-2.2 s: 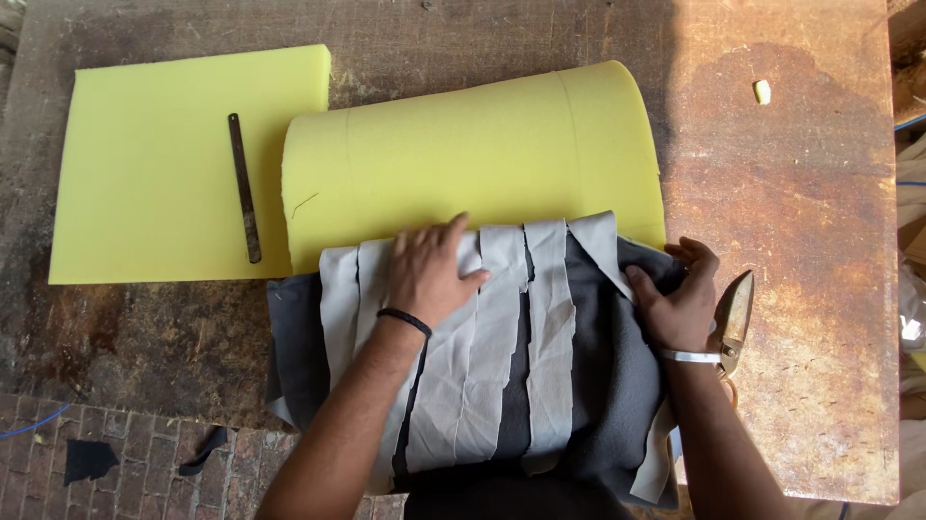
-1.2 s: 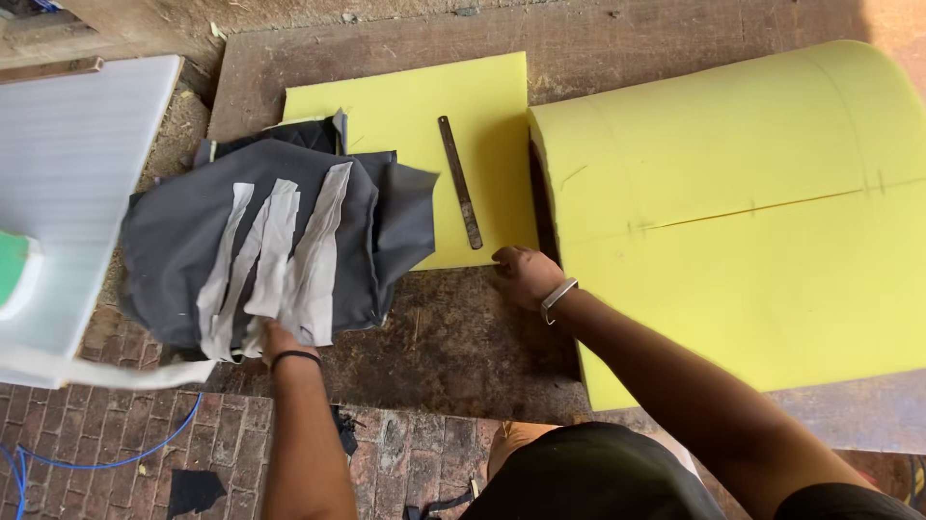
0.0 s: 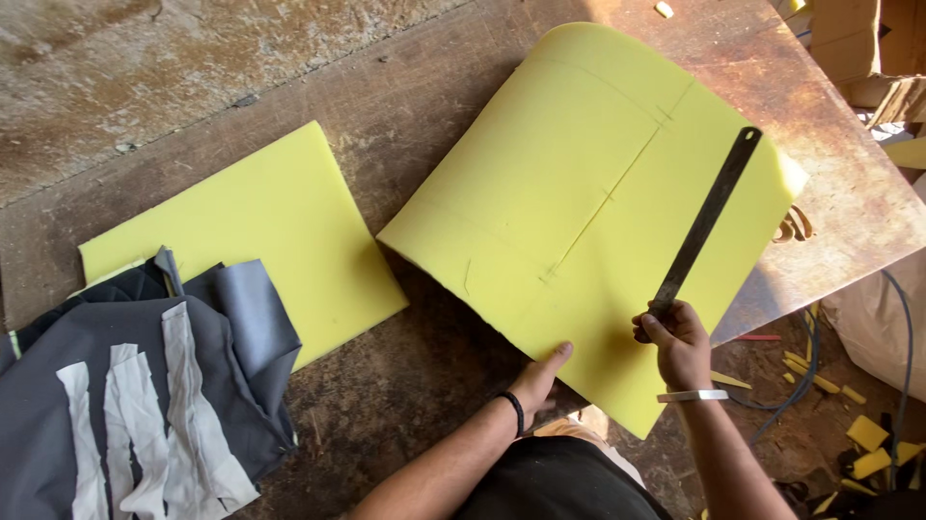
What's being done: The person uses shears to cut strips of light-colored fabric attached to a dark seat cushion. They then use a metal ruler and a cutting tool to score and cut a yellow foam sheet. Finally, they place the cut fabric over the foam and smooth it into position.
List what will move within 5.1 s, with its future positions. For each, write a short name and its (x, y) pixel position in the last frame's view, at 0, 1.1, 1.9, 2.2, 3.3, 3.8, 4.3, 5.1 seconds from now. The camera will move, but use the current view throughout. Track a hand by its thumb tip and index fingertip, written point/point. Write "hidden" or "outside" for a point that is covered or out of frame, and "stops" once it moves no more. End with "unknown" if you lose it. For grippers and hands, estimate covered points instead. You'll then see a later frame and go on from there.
curved yellow foam cushion with slit: (600, 217) (535, 195) (543, 213) stops
long flat metal blade: (705, 224) (613, 261) (635, 323) (627, 331) (628, 327) (625, 287) (612, 257) (616, 260)
left hand: (566, 344)/(553, 348) (536, 301)/(528, 265) (547, 279)/(538, 255) stops
right hand: (645, 310)/(646, 300) (682, 316)/(673, 287) (686, 371)/(684, 348) (681, 390)/(678, 366) (678, 378)/(675, 355) (647, 279)/(643, 270) (628, 240)/(627, 233) (636, 236)/(632, 231)

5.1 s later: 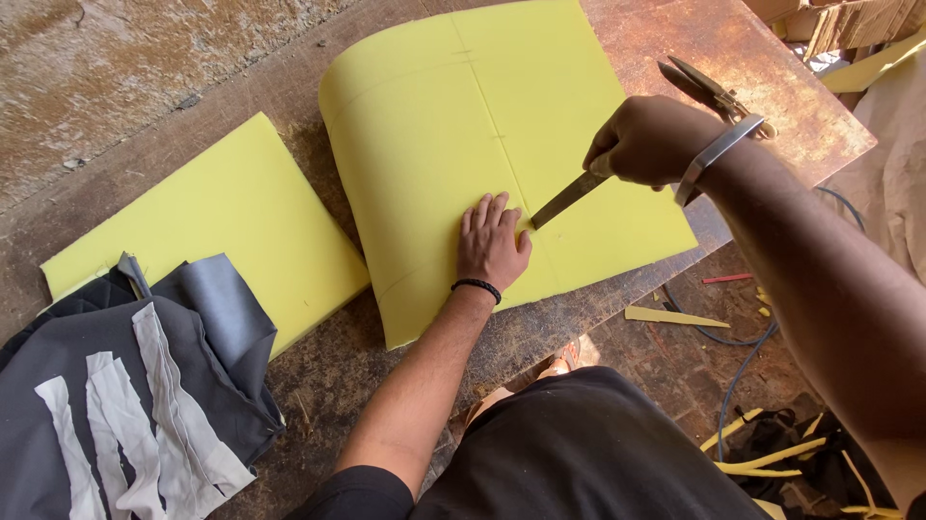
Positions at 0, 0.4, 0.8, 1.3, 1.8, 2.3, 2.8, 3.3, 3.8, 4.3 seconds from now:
curved yellow foam cushion with slit: (502, 159) (502, 159) (502, 159) (502, 159) (502, 159) (500, 197) (533, 183) (461, 153) (451, 135) (491, 176)
long flat metal blade: (573, 192) (573, 199) (565, 199) (573, 205) (552, 69) (415, 79) (478, 62) (580, 103) (574, 51) (572, 167)
left hand: (523, 230)/(512, 209) (521, 230)/(512, 207) (520, 229)/(510, 207) (520, 233)/(511, 207) (513, 246)/(488, 208) (578, 301)/(503, 285) (582, 327)/(523, 277) (432, 227)/(395, 215) (601, 200)/(556, 152) (601, 323)/(587, 259)
right hand: (591, 167)/(588, 166) (593, 175)/(590, 173) (590, 179)/(587, 177) (598, 181)/(593, 174) (612, 114)/(606, 115) (478, 80)/(477, 68) (550, 64)/(552, 61) (609, 170)/(606, 178) (639, 110)/(636, 113) (645, 158)/(627, 137)

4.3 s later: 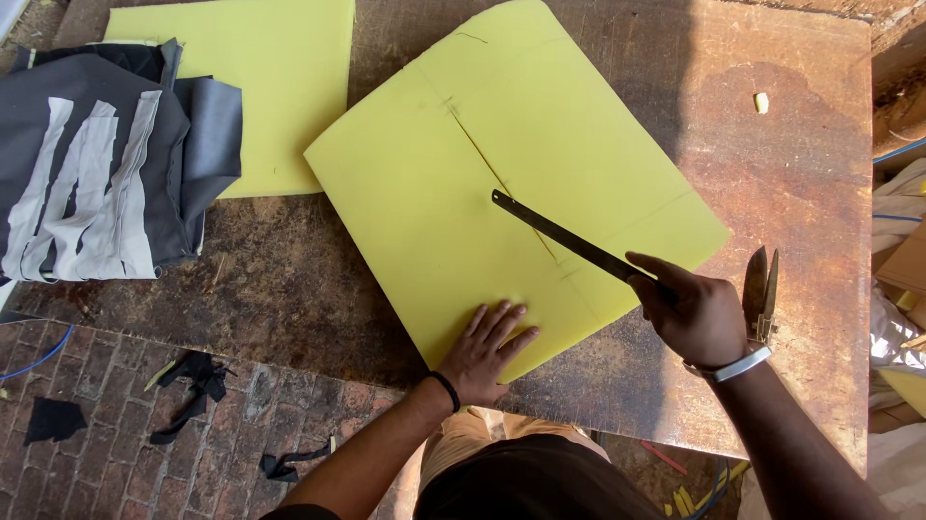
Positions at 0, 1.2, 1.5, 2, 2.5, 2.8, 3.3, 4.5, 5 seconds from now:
curved yellow foam cushion with slit: (509, 195) (505, 203) (505, 203) (505, 203) (505, 203) (505, 203) (505, 203) (505, 203) (521, 210)
long flat metal blade: (572, 241) (586, 277) (584, 275) (578, 263) (577, 274) (584, 271) (584, 270) (608, 201) (581, 237)
left hand: (503, 384)/(534, 326) (541, 301)/(537, 258) (542, 301)/(538, 257) (540, 299)/(538, 257) (539, 301)/(536, 257) (539, 299)/(535, 254) (540, 296)/(536, 253) (516, 277)/(510, 235) (408, 121)/(374, 89)
right hand: (634, 284)/(636, 255) (604, 291)/(608, 294) (604, 287)/(608, 295) (598, 275)/(602, 284) (589, 279)/(597, 289) (608, 279)/(609, 289) (604, 278)/(603, 286) (673, 284)/(671, 269) (617, 313)/(618, 309)

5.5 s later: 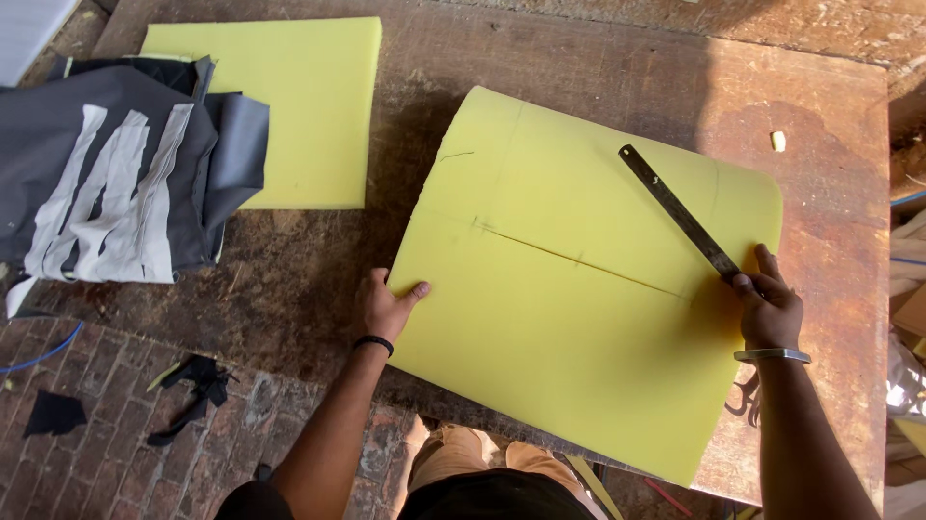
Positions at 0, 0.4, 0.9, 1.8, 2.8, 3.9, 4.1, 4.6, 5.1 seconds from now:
dark seat cover with light fabric strips: (116, 181) (116, 181) (64, 220) outside (540, 441) (530, 401) (545, 418) (534, 445) outside
curved yellow foam cushion with slit: (582, 274) (595, 233) stops
long flat metal blade: (680, 215) (489, 141) (352, 90) stops
left hand: (429, 283)/(391, 273) (369, 324)/(352, 318) (267, 297)/(216, 257) (68, 344)/outside (398, 284)/(380, 266) (521, 292)/(532, 270) (467, 250)/(500, 239) (460, 359)/(448, 304) (386, 381)/(359, 357)
right hand: (740, 278)/(732, 272) (511, 231)/(504, 234) (328, 243)/(342, 228) (128, 274)/(124, 232) (694, 343)/(720, 334) (587, 340)/(614, 335) (585, 372)/(617, 352) (545, 396)/(556, 367) (521, 450)/(506, 409)

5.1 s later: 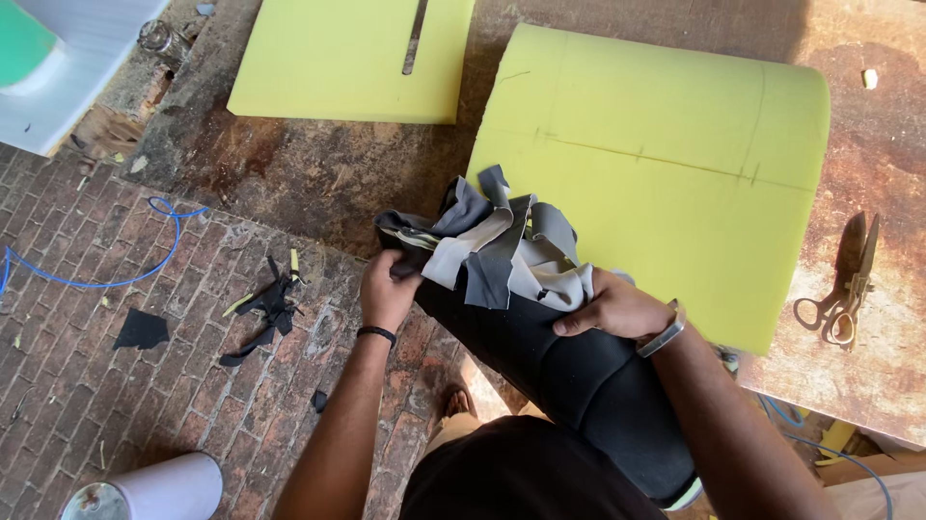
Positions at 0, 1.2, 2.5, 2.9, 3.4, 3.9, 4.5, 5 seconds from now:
dark seat cover with light fabric strips: (535, 332) (635, 327) outside (669, 414) (661, 235) (644, 243) (640, 229) (632, 232)
left hand: (426, 274)/(402, 252) (525, 337)/(568, 324) (481, 475)/(511, 430) (519, 311)/(527, 257) (531, 130)/(524, 106) (487, 135)/(475, 130) (501, 128)/(501, 106) (708, 163)/(708, 134)
right hand: (557, 330)/(543, 297) (572, 486)/(566, 436) outside outside (820, 158)/(830, 145) (835, 212)/(832, 211) (812, 174)/(841, 147) (760, 178)/(780, 165)

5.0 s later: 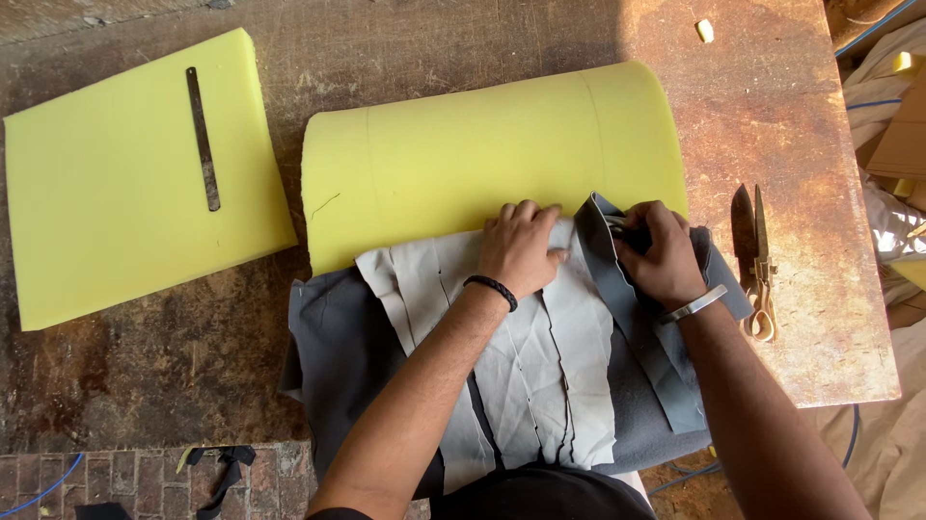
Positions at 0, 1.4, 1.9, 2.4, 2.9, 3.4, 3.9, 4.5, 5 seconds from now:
left hand: (559, 253)/(550, 217) (547, 257)/(554, 240) (569, 269)/(574, 241) (571, 285)/(563, 268) (569, 289)/(561, 277) (375, 273)/(365, 258) (386, 278)/(381, 269) (392, 287)/(394, 271) (400, 314)/(396, 299)
right hand: (616, 247)/(631, 233) (625, 256)/(630, 238) (606, 256)/(604, 232) (600, 258)/(597, 240) (592, 257)/(595, 249) (453, 254)/(441, 230) (426, 279)/(423, 269) (415, 294)/(407, 263) (418, 299)/(425, 271)

